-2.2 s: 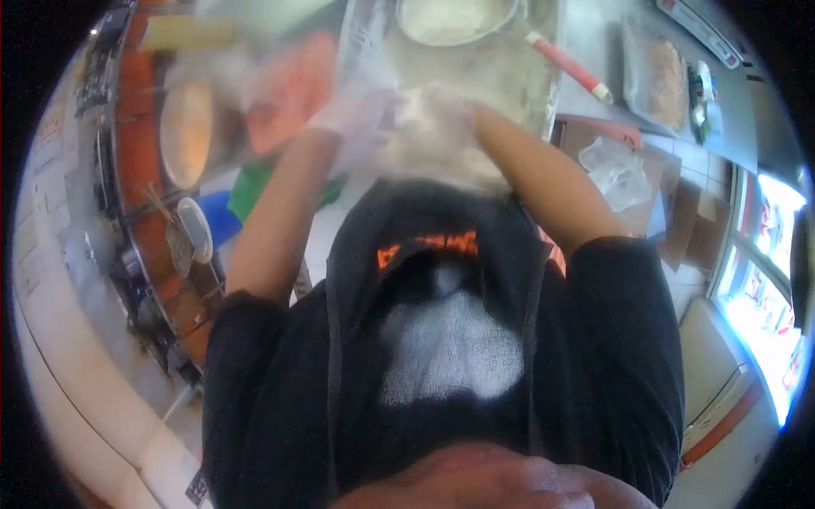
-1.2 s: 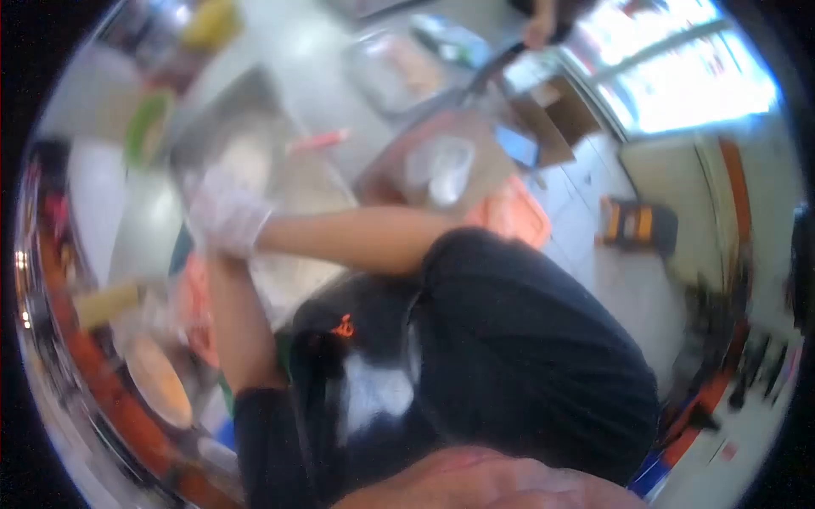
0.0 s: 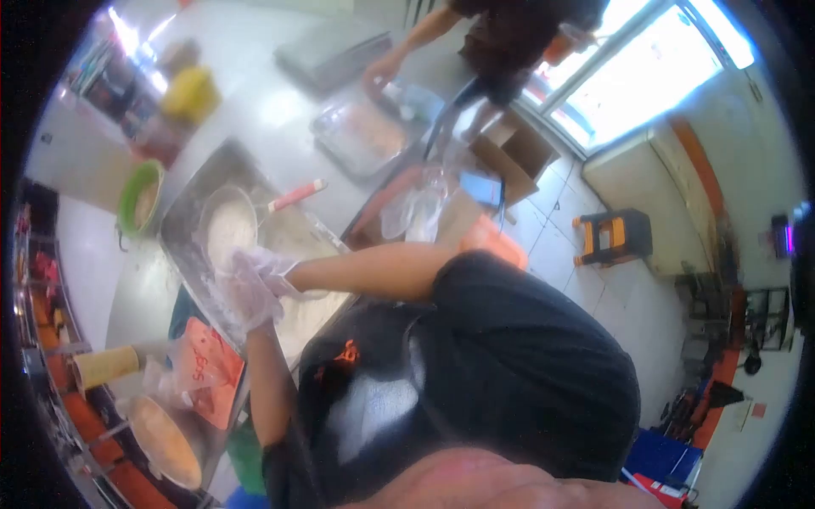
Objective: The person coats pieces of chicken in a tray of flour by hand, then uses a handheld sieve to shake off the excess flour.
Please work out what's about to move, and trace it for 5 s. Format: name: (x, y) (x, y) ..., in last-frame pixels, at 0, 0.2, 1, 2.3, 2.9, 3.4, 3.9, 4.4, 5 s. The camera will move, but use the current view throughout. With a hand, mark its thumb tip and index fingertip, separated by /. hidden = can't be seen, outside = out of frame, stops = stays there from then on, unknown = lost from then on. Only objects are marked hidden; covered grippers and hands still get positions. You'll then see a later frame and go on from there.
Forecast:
round mesh sieve with red handle: (234, 227) (234, 227) (231, 236) (213, 219) (208, 220) (218, 217) (224, 214) (204, 205) (200, 205)
left hand: (253, 265)/(247, 259) (220, 270)/(214, 261) (230, 328)/(228, 324) (245, 337)/(247, 332) (238, 336)/(243, 331) (243, 336)/(236, 333) (236, 342)/(234, 340) (229, 328)/(219, 318) (236, 365)/(240, 354)
right hand: (248, 283)/(244, 276) (261, 251)/(258, 245) (273, 267)/(285, 262) (272, 271)/(273, 260) (278, 271)/(267, 258) (272, 257)/(274, 254) (293, 253)/(293, 246) (263, 244)/(284, 241) (267, 250)/(279, 245)

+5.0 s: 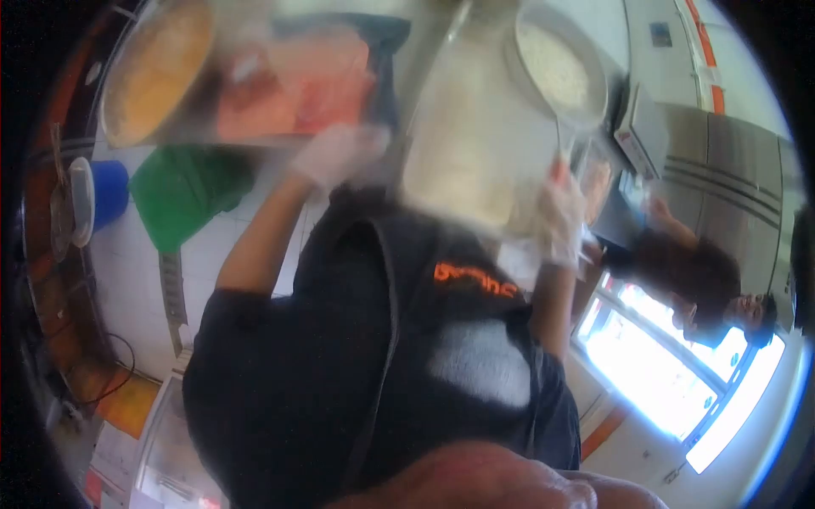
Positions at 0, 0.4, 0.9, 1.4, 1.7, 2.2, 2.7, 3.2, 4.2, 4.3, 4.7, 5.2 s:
round mesh sieve with red handle: (560, 71) (562, 109) (554, 86) (568, 79) (569, 88) (567, 126) (556, 84) (543, 123) (583, 116) (585, 131) (555, 138) (536, 111)
left hand: (377, 146)/(380, 140) (294, 203)/(288, 200) (286, 208)/(279, 210) (289, 204)/(283, 206) (290, 197)/(284, 198) (288, 204)/(282, 205) (289, 195)/(284, 194) (302, 181)/(294, 180) (291, 203)/(289, 202) (290, 206)/(287, 204) (295, 191)/(289, 192) (297, 209)/(292, 203)
right hand: (551, 179)/(545, 180) (549, 215)/(536, 216) (544, 185)/(545, 184) (559, 183)/(561, 174) (562, 187)/(569, 171) (547, 226)/(545, 219) (521, 189)/(525, 170) (531, 219)/(534, 207) (567, 200)/(561, 199) (576, 224)/(566, 222) (559, 233)/(552, 223) (533, 211)/(528, 215)

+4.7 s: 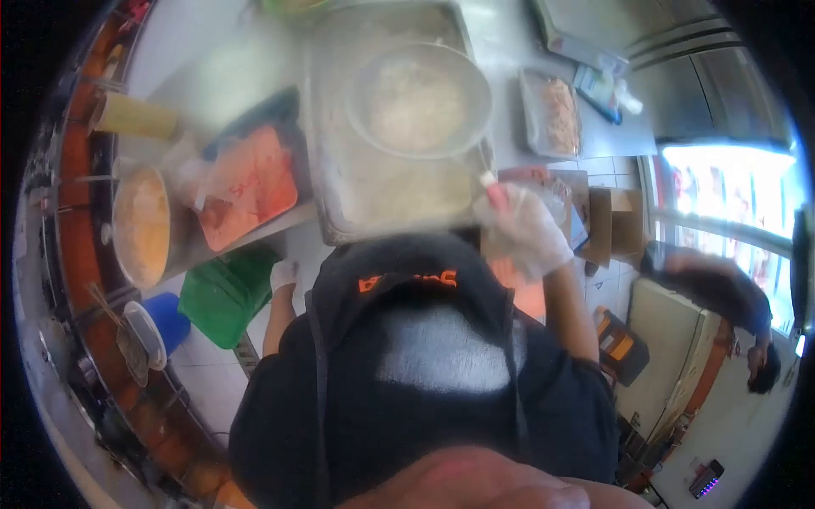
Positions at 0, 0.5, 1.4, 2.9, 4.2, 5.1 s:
round mesh sieve with red handle: (423, 104) (379, 99) (391, 85) (441, 143) (444, 137) (418, 73)
left hand: (300, 262)/(298, 264) (310, 275)/(307, 271) (316, 190)/(320, 172) (441, 132)/(473, 115) (389, 87)/(387, 83) (197, 190)/(195, 178)
right hand: (488, 189)/(481, 183) (438, 187)/(450, 190) (456, 197)/(448, 175) (486, 223)/(485, 229) (486, 221)/(479, 222) (482, 168)/(493, 166)

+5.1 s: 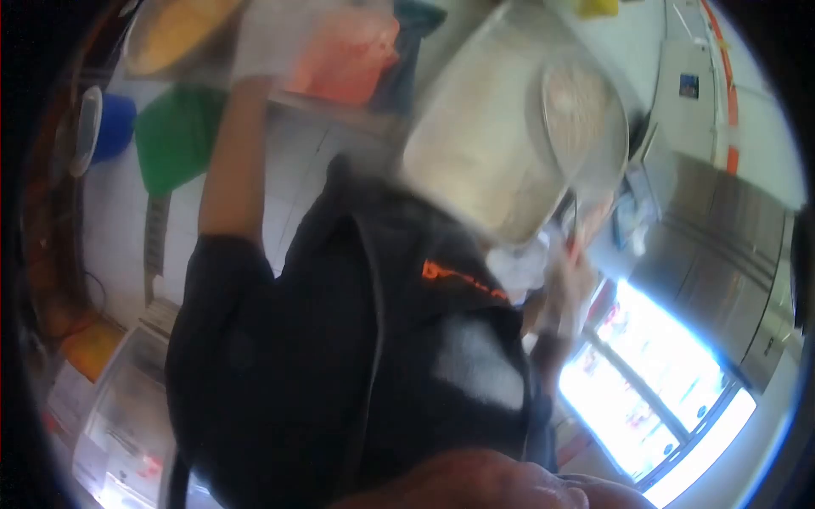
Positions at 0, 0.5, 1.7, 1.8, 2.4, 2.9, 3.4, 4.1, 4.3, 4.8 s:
round mesh sieve with red handle: (582, 125) (568, 79) (560, 131) (559, 94) (589, 80) (587, 144) (559, 102) (549, 126) (555, 121) (556, 140)
left hand: (310, 7)/outside (223, 96)/(217, 90) (284, 165)/(281, 165) (286, 176)/(284, 176) (285, 173)/(284, 172) (293, 164)/(288, 164) (299, 162)/(293, 160) (285, 164)/(284, 162) (295, 158)/(294, 154) (301, 177)/(291, 168)
right hand: (563, 228)/(562, 229) (563, 207)/(582, 191) (552, 222)/(546, 224) (548, 196)/(545, 203) (578, 198)/(584, 192) (578, 231)/(574, 231) (558, 209)/(550, 214) (542, 231)/(533, 243) (552, 215)/(544, 225) (556, 229)/(547, 227)

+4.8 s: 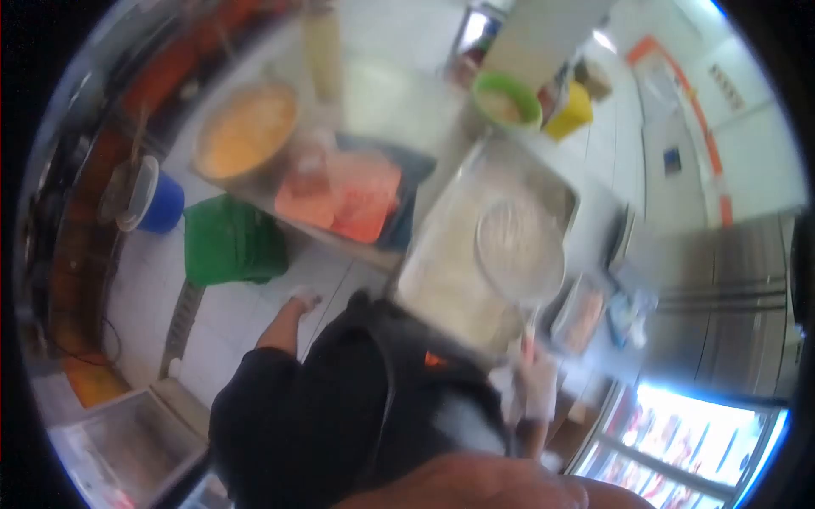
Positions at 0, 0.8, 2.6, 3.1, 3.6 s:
round mesh sieve with red handle: (520, 255) (527, 210) (238, 249) (226, 264) (221, 245)
green plastic trash bin lid: (229, 241) (229, 241) (221, 243) (196, 225) (213, 200)
left hand: (321, 297)/(314, 289) (314, 315)/(309, 313) (204, 267)/(215, 268) (157, 222)/(162, 223) (154, 206)/(160, 211)
right hand: (528, 330)/(524, 332) (529, 306)/(529, 305) (243, 309)/(251, 309) (244, 298)/(249, 294) (256, 252)/(257, 251)

